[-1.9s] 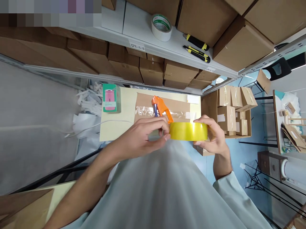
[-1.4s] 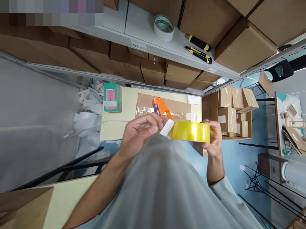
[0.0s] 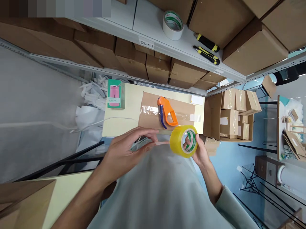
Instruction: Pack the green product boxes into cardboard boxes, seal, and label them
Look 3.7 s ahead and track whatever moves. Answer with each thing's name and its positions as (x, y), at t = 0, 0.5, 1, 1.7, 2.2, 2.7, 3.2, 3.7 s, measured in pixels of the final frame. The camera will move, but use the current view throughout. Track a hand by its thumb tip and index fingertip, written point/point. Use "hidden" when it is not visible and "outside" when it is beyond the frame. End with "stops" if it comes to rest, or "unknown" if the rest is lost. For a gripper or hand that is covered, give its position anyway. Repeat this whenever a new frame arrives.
yellow tape roll: (184, 141) (163, 151) (153, 146) (140, 120) (143, 119) (143, 119) (143, 119) (138, 118)
orange and blue tape dispenser: (167, 112) (167, 112) (167, 112) (167, 112) (167, 112) (167, 113) (169, 112) (136, 133)
left hand: (157, 141)/(158, 134) (173, 167)/(184, 156) (139, 160)/(142, 148) (104, 120)/(106, 110) (103, 120)/(106, 111) (101, 120)/(103, 111) (101, 119)/(103, 111) (102, 118)/(101, 109)
right hand: (195, 133)/(188, 139) (177, 149)/(171, 143) (159, 164)/(162, 157) (135, 134)/(139, 133) (134, 132)/(140, 128) (151, 124)/(159, 121) (155, 124)/(160, 124) (135, 144)/(138, 148)

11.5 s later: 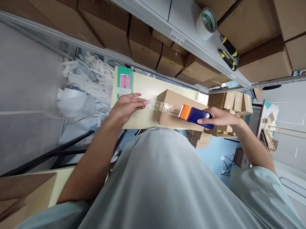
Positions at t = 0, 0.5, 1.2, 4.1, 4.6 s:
orange and blue tape dispenser: (196, 116) (195, 117) (208, 119) (207, 116) (202, 117)
left hand: (148, 103)/(142, 95) (162, 104)/(149, 91) (184, 116)/(171, 101) (197, 119)/(180, 104) (251, 157)/(256, 156)
right hand: (198, 125)/(205, 125) (194, 125)/(202, 126) (204, 125)/(208, 123) (205, 119)/(206, 119) (201, 121)/(201, 119)

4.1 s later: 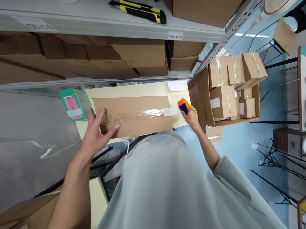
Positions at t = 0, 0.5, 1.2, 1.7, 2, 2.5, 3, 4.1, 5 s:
long cardboard box: (133, 116) (133, 116) (136, 116) (143, 113) (141, 115) (128, 114) (130, 109) (127, 109) (107, 108)
left hand: (126, 125)/(108, 109) (173, 200)/(189, 196) (111, 119)/(91, 110) (110, 118)/(108, 113) (108, 119)/(93, 108) (17, 127)/(60, 112) (98, 123)/(103, 118) unknown
right hand: (182, 111)/(188, 111) (184, 115)/(185, 112) (164, 122)/(171, 111) (165, 107)/(165, 108) (160, 110)/(164, 106) (162, 112)/(151, 108) (145, 122)/(148, 114) (151, 103)/(150, 100) (178, 112)/(180, 111)

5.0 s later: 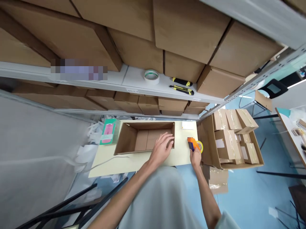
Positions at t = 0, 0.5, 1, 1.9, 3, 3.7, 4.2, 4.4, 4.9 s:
yellow tape roll: (199, 147) (181, 84) (165, 72) (163, 79) (163, 79) (163, 79) hidden hidden hidden
orange and blue tape dispenser: (193, 144) (167, 85) (149, 73) (153, 79) stops
long cardboard box: (145, 137) (147, 138) (147, 138) (147, 138) (150, 140) (75, 211) outside outside outside
left hand: (172, 141)/(175, 138) (148, 87)/(152, 82) (129, 75)/(136, 79) (90, 118)/(100, 113) (121, 146)/(118, 140) outside unknown
right hand: (191, 147)/(192, 147) (168, 95)/(171, 92) (151, 81)/(155, 79) (114, 99)/(112, 93) (165, 138)/(174, 136) (101, 189)/(118, 179) outside outside outside

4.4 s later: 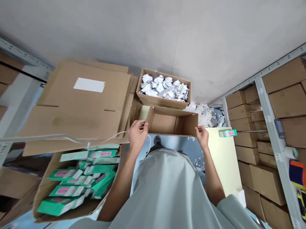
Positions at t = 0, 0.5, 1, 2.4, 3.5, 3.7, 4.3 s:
long cardboard box: (172, 122) (162, 114) stops
left hand: (147, 123)/(147, 122) (137, 112)/(134, 107) (164, 94)/(165, 89) (156, 98)/(156, 94) (159, 114)/(162, 110) (158, 114)/(159, 111) (165, 94)/(166, 93)
right hand: (197, 127)/(197, 129) (184, 113)/(187, 115) (172, 96)/(172, 90) (168, 101)/(167, 97) (167, 117)/(165, 113) (167, 117)/(166, 113) (171, 93)/(171, 92)

